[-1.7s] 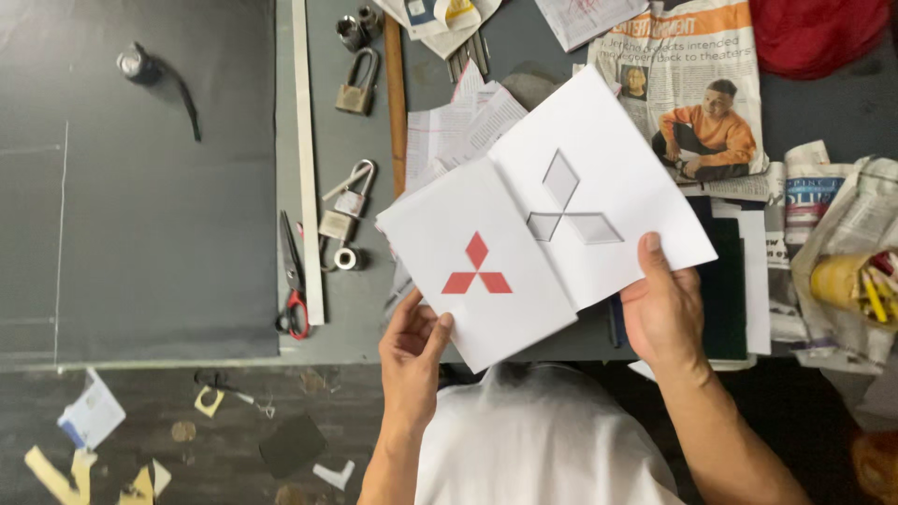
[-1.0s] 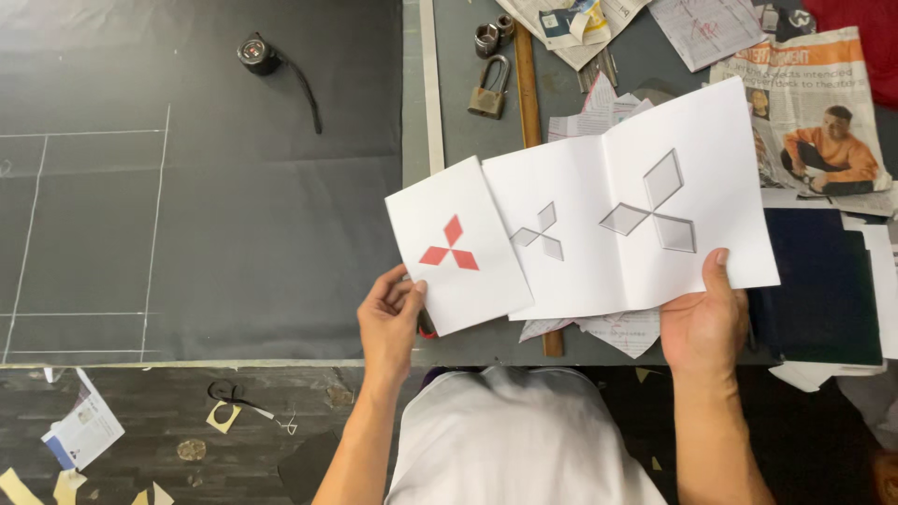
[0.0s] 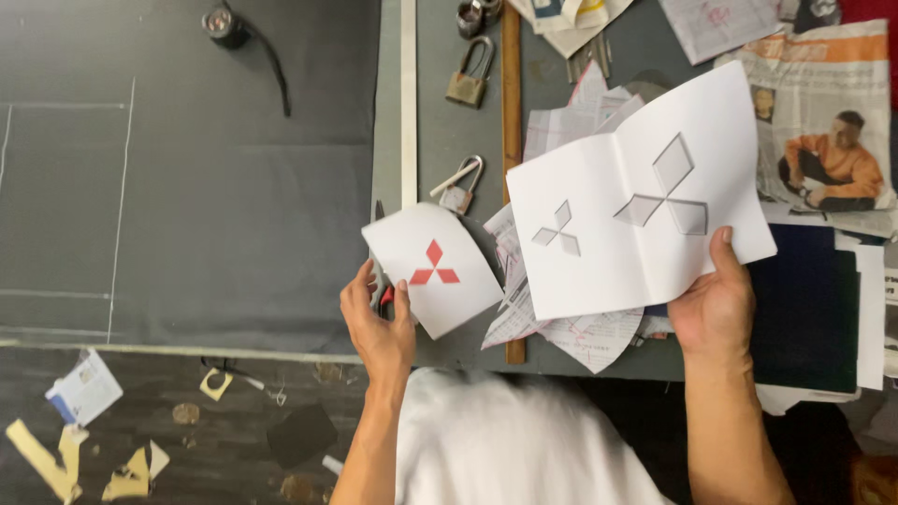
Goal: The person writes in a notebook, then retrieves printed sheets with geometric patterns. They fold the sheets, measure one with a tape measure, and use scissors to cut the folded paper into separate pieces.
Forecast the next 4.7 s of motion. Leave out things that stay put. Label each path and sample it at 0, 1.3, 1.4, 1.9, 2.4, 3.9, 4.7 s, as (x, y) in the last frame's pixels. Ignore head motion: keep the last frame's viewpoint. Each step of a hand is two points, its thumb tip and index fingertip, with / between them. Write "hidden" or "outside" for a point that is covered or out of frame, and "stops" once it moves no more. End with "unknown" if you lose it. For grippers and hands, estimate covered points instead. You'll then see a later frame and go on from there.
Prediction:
creased sheet with two gray logos: (631, 210) (500, 109) (491, 116) (467, 121) (337, 115) (439, 187) (464, 210)
creased sheet with two gray logos: hidden hidden hidden (650, 129) (573, 192) (532, 201) (532, 201)
left hand: (402, 286)/(371, 263) (378, 143)/(362, 96) (369, 150)/(356, 104) (343, 153)/(333, 118) (290, 191)/(289, 168) (284, 157)/(228, 97) (393, 258)/(386, 217)
right hand: (727, 229)/(706, 201) (603, 209)/(601, 191) (603, 201)/(602, 191) (583, 216)/(597, 186) (607, 228)/(607, 199) (481, 167)/(483, 149) (507, 213)/(502, 193)

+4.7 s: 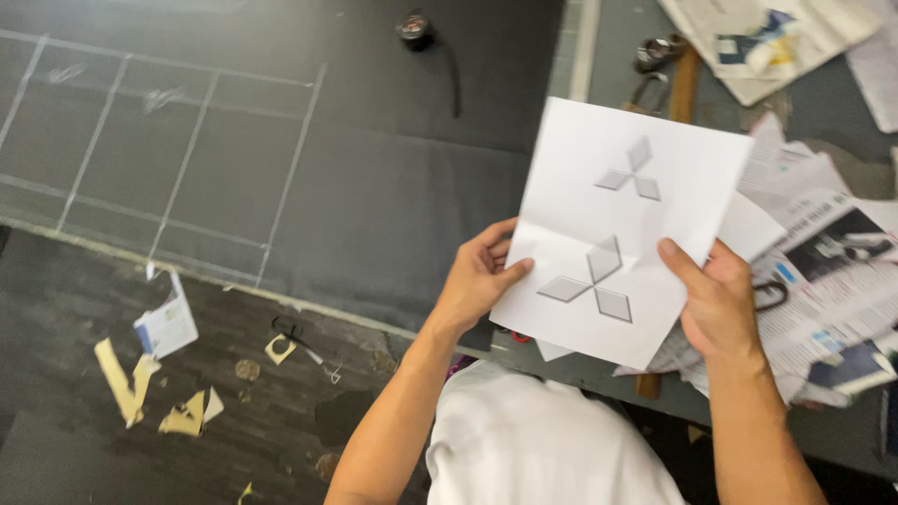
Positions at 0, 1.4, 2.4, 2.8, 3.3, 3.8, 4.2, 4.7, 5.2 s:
white sheet with red three-diamond logo: (554, 351) (554, 351) (558, 287) (558, 290) (576, 299) (576, 306) (607, 303) (634, 311) (580, 362)
creased sheet with two gray logos: (617, 233) (500, 216) (436, 224) (438, 228) (323, 200) (266, 200) (198, 188) (169, 184) (169, 177)
left hand: (533, 262)/(528, 221) (446, 236)/(435, 221) (395, 239)/(383, 224) (397, 241)/(385, 228) (290, 210)/(250, 181) (334, 248)/(303, 231) (261, 235)/(229, 219) (241, 233)/(214, 215) (220, 217)/(211, 188)
right hand: (665, 245)/(658, 225) (687, 276)/(678, 262) (604, 299)/(624, 271) (602, 302)/(617, 277) (624, 311)/(630, 289) (632, 316)/(639, 293) (670, 312)/(683, 300) (697, 337)/(713, 327) (624, 396)/(637, 390)

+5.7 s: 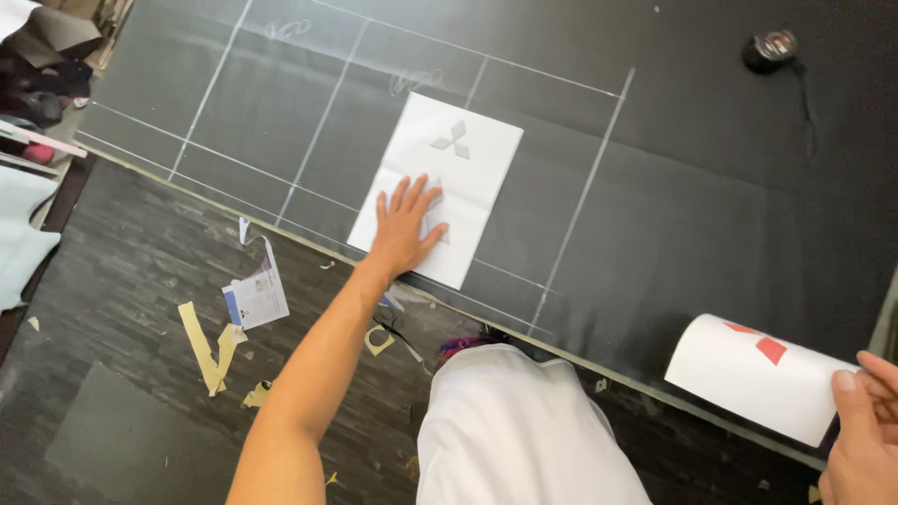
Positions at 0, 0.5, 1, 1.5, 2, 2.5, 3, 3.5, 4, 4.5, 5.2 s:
white sheet with red three-diamond logo: (758, 368) (679, 295) (699, 263) (733, 276) (738, 290) outside outside outside stops
creased sheet with two gray logos: (438, 188) (435, 170) (462, 153) (462, 153) (372, 159) (426, 166) (895, 176) outside outside outside outside
left hand: (443, 227)/(434, 186) (442, 205)/(427, 167) (496, 206)/(484, 168) (636, 261)/(619, 224) (406, 195)/(325, 167) (430, 170)/(392, 163) (684, 229)/(670, 197) (798, 270)/(775, 250) (780, 262)/(749, 233) (747, 258)/(715, 234) (746, 263)/(716, 233)
right hand: (843, 383)/(855, 375) (727, 322)/(742, 306) (727, 302)/(740, 285) (754, 317)/(765, 295) (768, 323)/(772, 302) outside outside outside outside outside outside

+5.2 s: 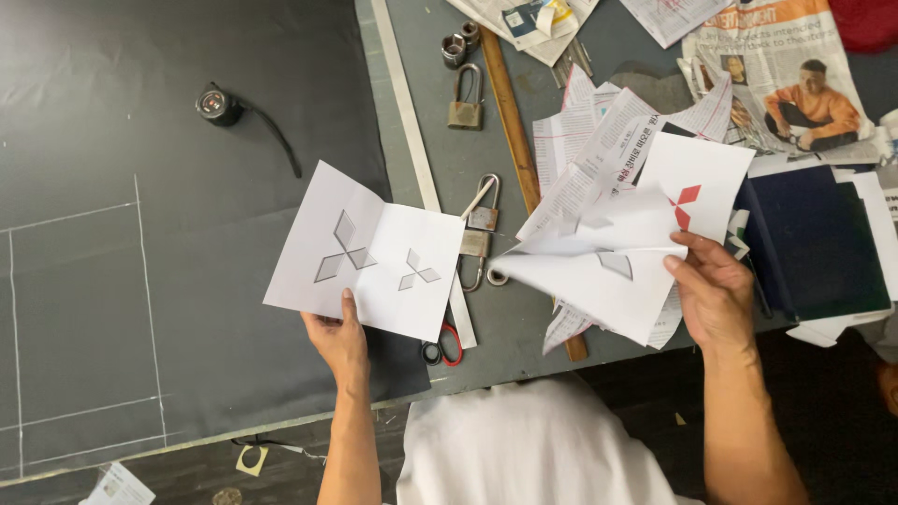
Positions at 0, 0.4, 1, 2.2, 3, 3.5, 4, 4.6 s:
creased sheet with two gray logos: (369, 260) (373, 256) (392, 210) (318, 265) (397, 192) (364, 207) (449, 303) (445, 261)
creased sheet with two gray logos: (596, 255) (608, 233) (403, 295) (440, 268) (431, 296) (441, 292) (442, 285) (439, 268)
left hand: (348, 293)/(319, 282) (352, 295)/(336, 287) (415, 311)/(418, 296) (368, 342)/(369, 318) (386, 314)/(366, 281) (379, 291)/(376, 283) (375, 284)/(380, 291) (414, 271)/(393, 248)
right hand: (672, 263)/(676, 238) (671, 272)/(683, 223) (467, 296)/(479, 246) (488, 261)/(498, 233) (489, 277)/(506, 203) (504, 286)/(540, 211) (563, 255)/(572, 224) (696, 249)/(755, 222)

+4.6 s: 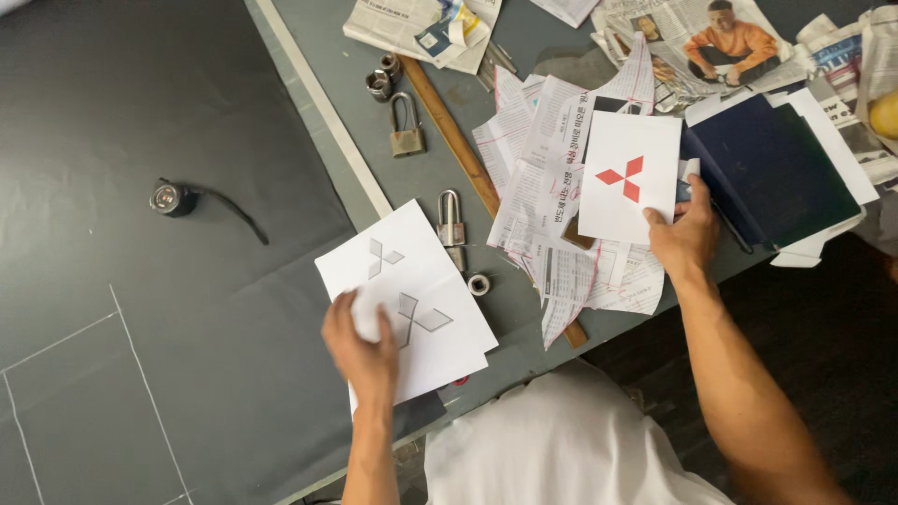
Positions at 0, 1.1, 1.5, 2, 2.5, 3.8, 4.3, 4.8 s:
white sheet with red three-diamond logo: (627, 178) (648, 199) (628, 221) (613, 209) (626, 207) outside outside (890, 128)
creased sheet with two gray logos: (401, 302) (327, 332) stops
shiny metal socket: (478, 285) (433, 292) (392, 316) (340, 333) (350, 348) hidden (246, 390) (246, 390)
dark blue notebook: (755, 168) (755, 168) (755, 168) (755, 168) (755, 168) (715, 208) (782, 195) (786, 191)
left hand: (382, 310)/(354, 292) (432, 305)/(419, 288) (382, 324)/(378, 306) (339, 339)/(330, 326) (356, 355)/(334, 342) (753, 211)/(772, 196) (730, 245)/(772, 211) (738, 239)/(781, 203)
right hand: (647, 218)/(693, 180) (677, 230)/(716, 194) (672, 228)/(684, 207) (656, 224)/(667, 207) (683, 224)/(696, 203) outside outside (892, 174)/outside

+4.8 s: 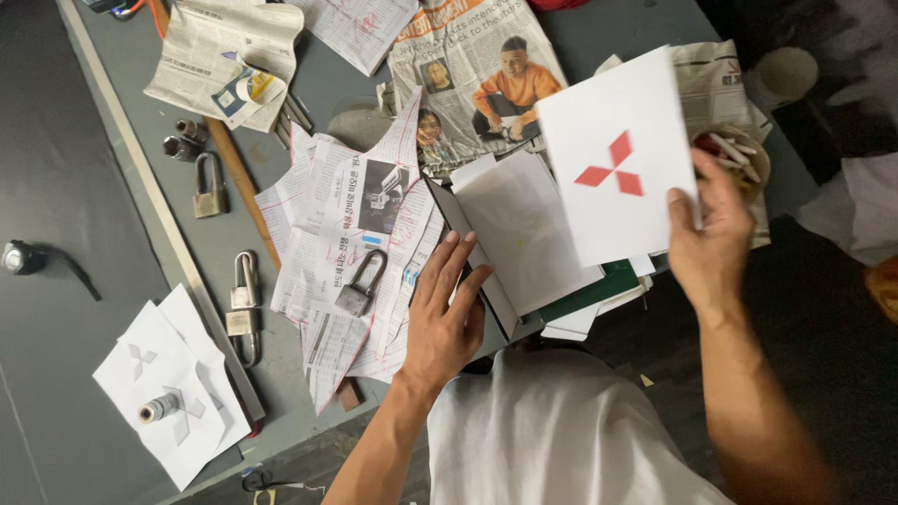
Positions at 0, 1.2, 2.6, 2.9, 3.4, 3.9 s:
creased sheet with two gray logos: (205, 351) (205, 351) (205, 351) (205, 351) (198, 374) (196, 371)
creased sheet with two gray logos: (159, 393) (159, 393) (159, 393) (136, 412) (4, 488) (3, 502)
shiny metal socket: (159, 408) (159, 408) (68, 383) (99, 294) outside outside
dark blue notebook: (516, 241) (488, 265) hidden hidden hidden hidden
left hand: (463, 299)/(485, 267) (335, 448)/(329, 429) (140, 484)/(143, 465) (133, 460)/(146, 442) outside/(35, 488) outside/(17, 490)
right hand: (669, 194)/(683, 153) (447, 264)/(437, 254) (128, 353)/(115, 338) (183, 256)/(165, 243) (189, 372)/(185, 346) (187, 399)/(180, 375)

